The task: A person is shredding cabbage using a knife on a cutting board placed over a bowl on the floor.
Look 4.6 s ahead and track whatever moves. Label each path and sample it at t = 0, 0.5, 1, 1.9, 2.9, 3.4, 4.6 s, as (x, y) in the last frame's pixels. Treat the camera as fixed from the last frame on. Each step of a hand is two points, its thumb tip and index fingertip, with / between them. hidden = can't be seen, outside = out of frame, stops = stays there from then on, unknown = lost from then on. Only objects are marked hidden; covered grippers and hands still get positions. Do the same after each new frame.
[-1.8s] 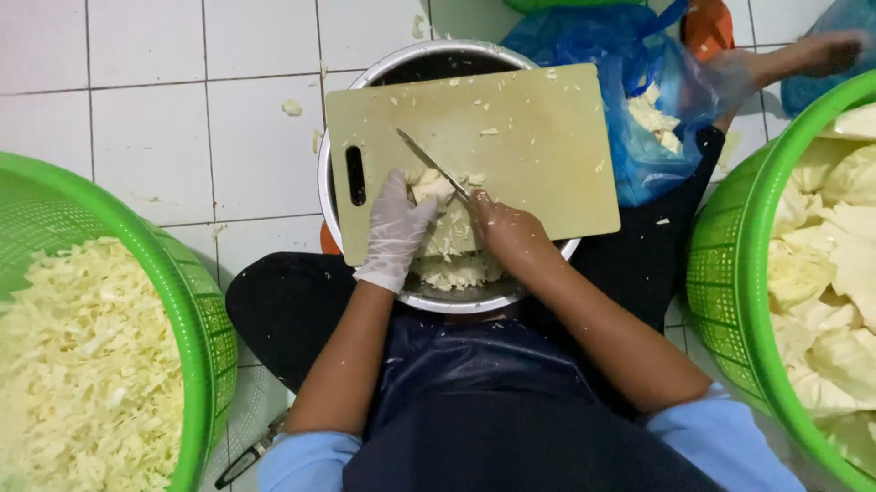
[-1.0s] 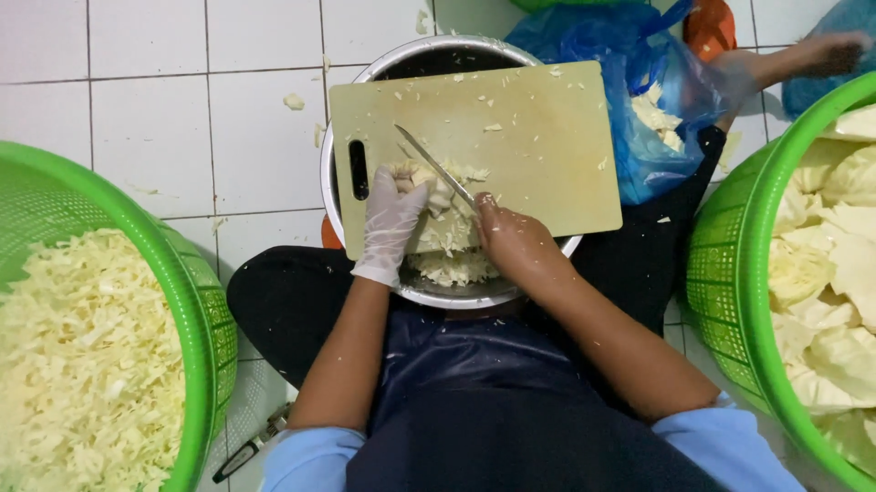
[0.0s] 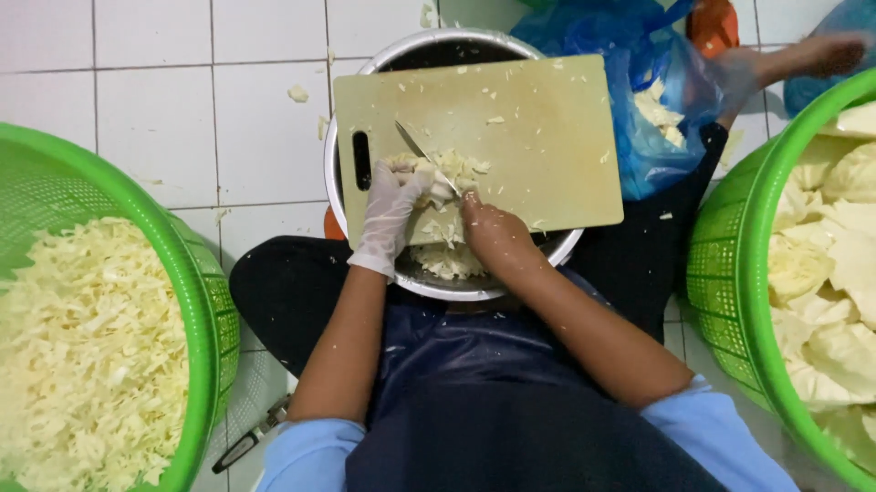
kitchen knife: (452, 186) (454, 186) (466, 178) (443, 201) (522, 245) (540, 245) (524, 197)
small cabbage piece: (422, 175) (421, 171) (424, 178) (414, 190) (384, 145) hidden hidden
left hand: (446, 165)/(423, 162) (446, 170)/(421, 165) (421, 187)/(407, 174) (425, 200)/(412, 195) (411, 141)/(398, 138) (818, 167)/(849, 106) (476, 229)/(462, 164)
right hand: (469, 221)/(472, 202) (470, 224)/(475, 203) (480, 213)/(487, 193) (464, 239)/(468, 218) (524, 243)/(524, 243) (531, 256)/(523, 253) (536, 229)/(539, 206)

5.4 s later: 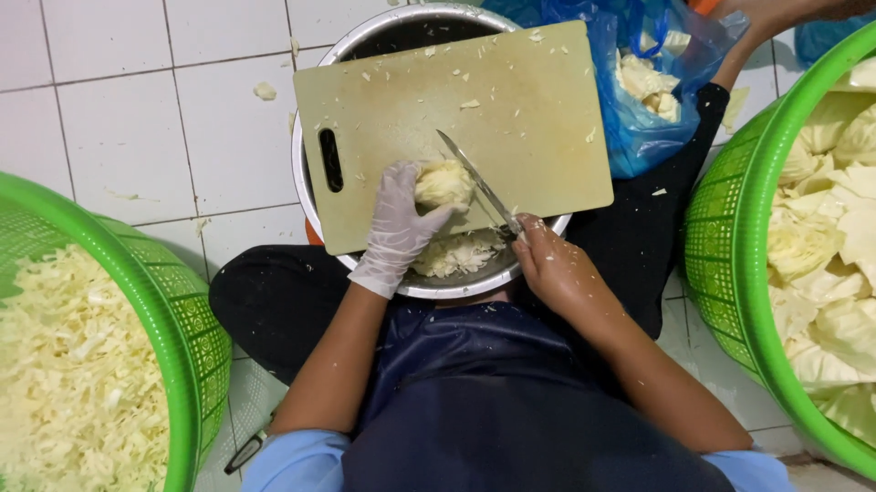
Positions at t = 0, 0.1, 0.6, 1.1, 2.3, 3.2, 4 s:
kitchen knife: (498, 205) (496, 199) (488, 203) (494, 195) (486, 208) (490, 187) (465, 183)
cabbage wedge: (441, 186) (438, 179) (441, 192) (423, 171) (439, 186) (439, 188) (436, 195)
left hand: (458, 210)/(428, 168) (459, 206)/(429, 166) (474, 228)/(428, 177) (446, 196)/(416, 157) (460, 205)/(424, 166) (460, 213)/(422, 162) (449, 217)/(423, 169)
right hand: (515, 246)/(518, 217) (510, 237)/(513, 211) (506, 236)/(508, 211) (511, 232)/(516, 205) (517, 250)/(513, 220) (504, 224)/(508, 194) (481, 216)/(484, 190)

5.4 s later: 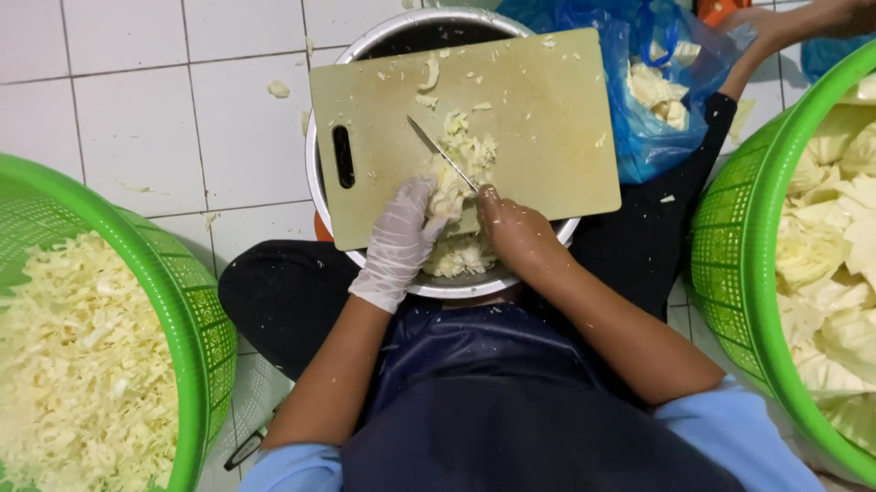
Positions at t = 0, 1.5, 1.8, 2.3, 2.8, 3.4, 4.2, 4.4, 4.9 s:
kitchen knife: (468, 182) (499, 234) (528, 188) (501, 189) (494, 194) (496, 201) (494, 202) (500, 191) (477, 190)
cabbage wedge: (443, 195) (417, 150) (434, 165) (439, 178) (433, 171) (436, 176) (432, 169) (424, 165) (415, 169)
left hand: (453, 215)/(438, 178) (410, 143)/(401, 125) (430, 164)/(408, 141) (444, 193)/(429, 160) (441, 192)/(422, 150) (436, 164)/(403, 147) (444, 200)/(419, 144) (445, 193)/(424, 158) (429, 188)/(408, 149)
right hand: (482, 214)/(485, 190) (526, 244)/(535, 243) (540, 221)/(544, 199) (518, 226)/(520, 198) (505, 224)/(508, 198) (506, 234)/(507, 207) (502, 234)/(502, 206) (512, 227)/(512, 198) (497, 229)/(498, 200)

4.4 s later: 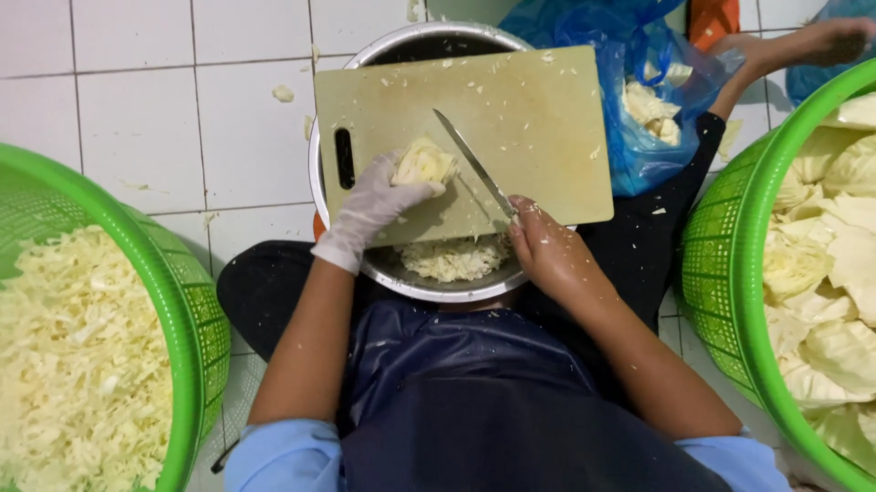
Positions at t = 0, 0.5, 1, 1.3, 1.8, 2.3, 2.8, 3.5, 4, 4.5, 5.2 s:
kitchen knife: (498, 194) (470, 170) (437, 146) (421, 147) (421, 160) (449, 181) (543, 192) (528, 193) stops
cabbage wedge: (424, 165) (413, 157) (399, 151) (398, 152) (388, 158) (417, 183) (497, 187) (477, 191) stops
beige cutting board: (463, 145) (463, 145) (463, 145) (463, 145) (463, 145) (463, 145) (463, 145) (479, 153) (478, 143) (470, 120) (435, 102)
large metal bowl: (446, 161) (446, 161) (446, 161) (446, 161) (446, 161) (446, 161) (446, 161) (446, 161) (471, 158) (471, 140) (437, 122)
green basket of shredded cabbage: (90, 328) (90, 328) (90, 328) (90, 328) (90, 328) (90, 328) (90, 328) (90, 328) (90, 328) (20, 391) (83, 412)
left hand: (445, 192)/(425, 158) (429, 187)/(409, 148) (405, 177)/(390, 161) (420, 183)/(404, 166) (419, 182)/(400, 167) (418, 180)/(403, 163) (418, 167)/(410, 148) (356, 166)/(303, 152) (367, 153)/(312, 133) (195, 374)/(95, 356) (221, 363)/(171, 347)
right hand: (510, 228)/(511, 200) (495, 230)/(497, 201) (502, 235)/(492, 202) (490, 232)/(476, 198) (500, 223)/(472, 186) (472, 215)/(468, 186) (475, 195)/(478, 183) (614, 182)/(647, 150) (581, 174)/(603, 159) (597, 132)/(602, 118) (540, 157)/(544, 148)

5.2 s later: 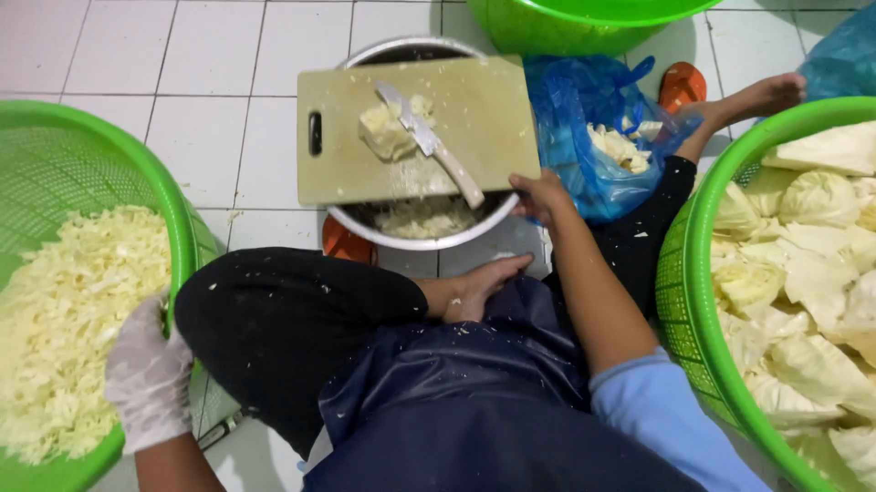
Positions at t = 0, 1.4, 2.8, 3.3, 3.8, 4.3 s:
kitchen knife: (430, 142) (430, 142) (430, 142) (455, 158) (483, 188) (486, 164)
cabbage wedge: (387, 133) (387, 133) (387, 133) (416, 158) (396, 129) (442, 159)
beige cutting board: (418, 128) (414, 104) (454, 187) stops
large metal bowl: (418, 144) (409, 119) (461, 194) stops
green basket of shredded cabbage: (89, 294) (34, 321) (181, 175) stops
left hand: (204, 296)/(168, 287) (172, 273)/(143, 266) (365, 206)/(324, 169) (443, 210)/(428, 187) (399, 179)/(379, 173) (438, 204)/(416, 201)
right hand: (508, 179)/(514, 173) (505, 159)/(519, 158) (543, 226)/(567, 204) (501, 227)/(499, 204) (535, 254)/(530, 247) (505, 251)/(506, 231)

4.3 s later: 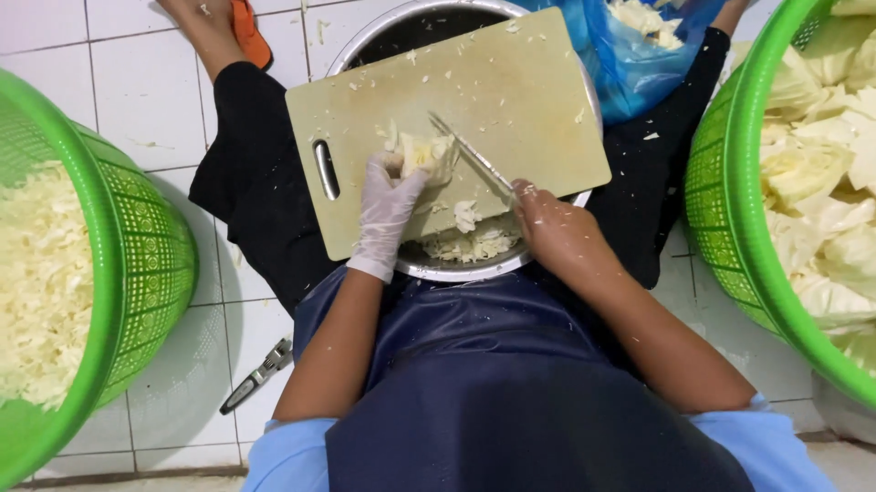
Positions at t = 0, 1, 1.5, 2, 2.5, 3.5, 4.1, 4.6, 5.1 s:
kitchen knife: (495, 174) (446, 160) (440, 159) (451, 161) (443, 159) (431, 173) (430, 179) (423, 176) (430, 183)
cabbage wedge: (427, 159) (414, 162) (415, 165) (416, 163) (408, 164) (398, 164) stops
left hand: (430, 163)/(403, 158) (430, 169)/(413, 159) (429, 168)/(410, 155) (426, 169)/(407, 157) (420, 168)/(396, 148) (425, 181)/(403, 164) (425, 178)/(400, 167) (423, 180)/(398, 169) (419, 175)/(401, 169)
right hand: (518, 213)/(517, 186) (490, 202)/(479, 174) (476, 197)/(468, 168) (479, 197)/(477, 169) (480, 200)/(484, 171) (473, 219)/(474, 193) (471, 212)/(472, 189) (465, 215)/(464, 189) (478, 219)/(469, 194)

